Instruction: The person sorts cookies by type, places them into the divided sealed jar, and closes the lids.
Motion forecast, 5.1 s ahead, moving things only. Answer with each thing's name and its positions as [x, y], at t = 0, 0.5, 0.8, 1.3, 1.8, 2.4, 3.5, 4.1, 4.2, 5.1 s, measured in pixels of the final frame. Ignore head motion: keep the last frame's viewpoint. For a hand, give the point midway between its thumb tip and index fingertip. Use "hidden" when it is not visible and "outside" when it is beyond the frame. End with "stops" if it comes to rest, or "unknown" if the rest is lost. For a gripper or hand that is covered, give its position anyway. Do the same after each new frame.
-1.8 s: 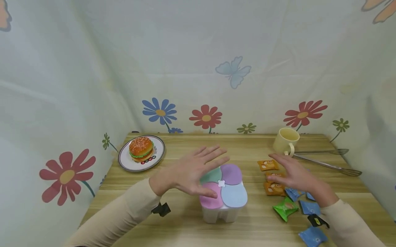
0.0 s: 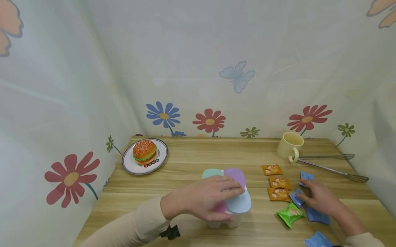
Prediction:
light blue jar lid: [239, 202] [239, 202] [239, 202] [240, 202] [241, 201] [241, 202] [242, 197] [242, 195] [243, 195] [241, 191]
blue cookie packet: [296, 198] [296, 198] [296, 198] [297, 198] [297, 198] [296, 197] [293, 187] [283, 185] [282, 184] [269, 186]
left hand: [234, 203] [234, 206] [234, 207] [234, 205] [235, 205] [233, 205] [234, 200] [234, 197] [235, 197] [233, 194]
right hand: [291, 186] [296, 190] [296, 195] [295, 199] [292, 198] [292, 197] [287, 185] [277, 182] [276, 181] [264, 184]

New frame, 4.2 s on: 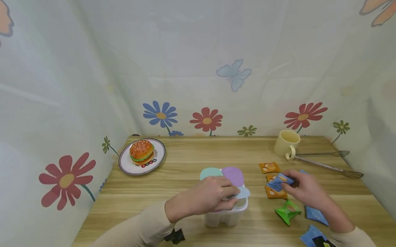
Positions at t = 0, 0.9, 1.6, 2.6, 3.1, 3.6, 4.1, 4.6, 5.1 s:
light blue jar lid: [241, 193] [239, 189] [236, 185] [233, 181] stops
blue cookie packet: [279, 182] [267, 183] [259, 186] [246, 189] [243, 191] [239, 194] [235, 199] hidden hidden
left hand: [233, 195] [232, 192] [229, 188] [223, 186] stops
right hand: [273, 179] [262, 182] [257, 185] [244, 186] [240, 188] [236, 190] [235, 193] [236, 203] [236, 201]

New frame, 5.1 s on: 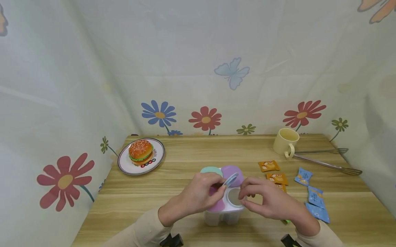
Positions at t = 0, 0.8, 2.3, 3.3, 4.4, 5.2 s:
right hand: [236, 200] [245, 191] [271, 172] [285, 169] [295, 171] [297, 173]

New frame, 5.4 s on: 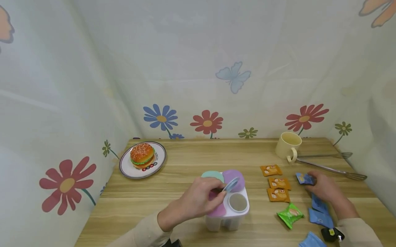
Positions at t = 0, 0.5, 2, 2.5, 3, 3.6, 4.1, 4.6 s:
blue cookie packet: [304, 179] [302, 180] [302, 184] [300, 183] [297, 180] [288, 176] [283, 175] [275, 177]
right hand: [301, 179] [298, 178] [300, 179] [298, 178] [294, 176] [286, 171] [281, 171] [274, 173]

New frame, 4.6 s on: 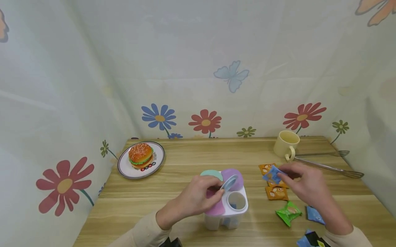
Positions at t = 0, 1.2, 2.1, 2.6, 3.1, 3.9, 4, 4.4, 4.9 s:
blue cookie packet: [273, 176] [256, 182] [242, 190] [239, 194] [237, 198] [235, 201] [235, 202] hidden hidden
right hand: [272, 171] [255, 179] [244, 187] [240, 190] [238, 195] [235, 200] [235, 201] [235, 208] [235, 204]

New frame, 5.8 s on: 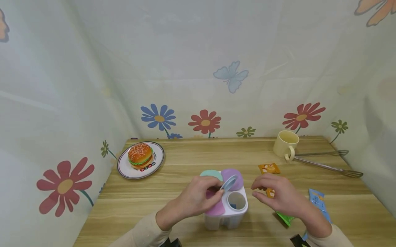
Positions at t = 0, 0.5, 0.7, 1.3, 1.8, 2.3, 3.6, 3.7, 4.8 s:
right hand: [248, 191] [258, 184] [264, 182] [277, 182] [286, 181] [296, 185] [308, 193] stops

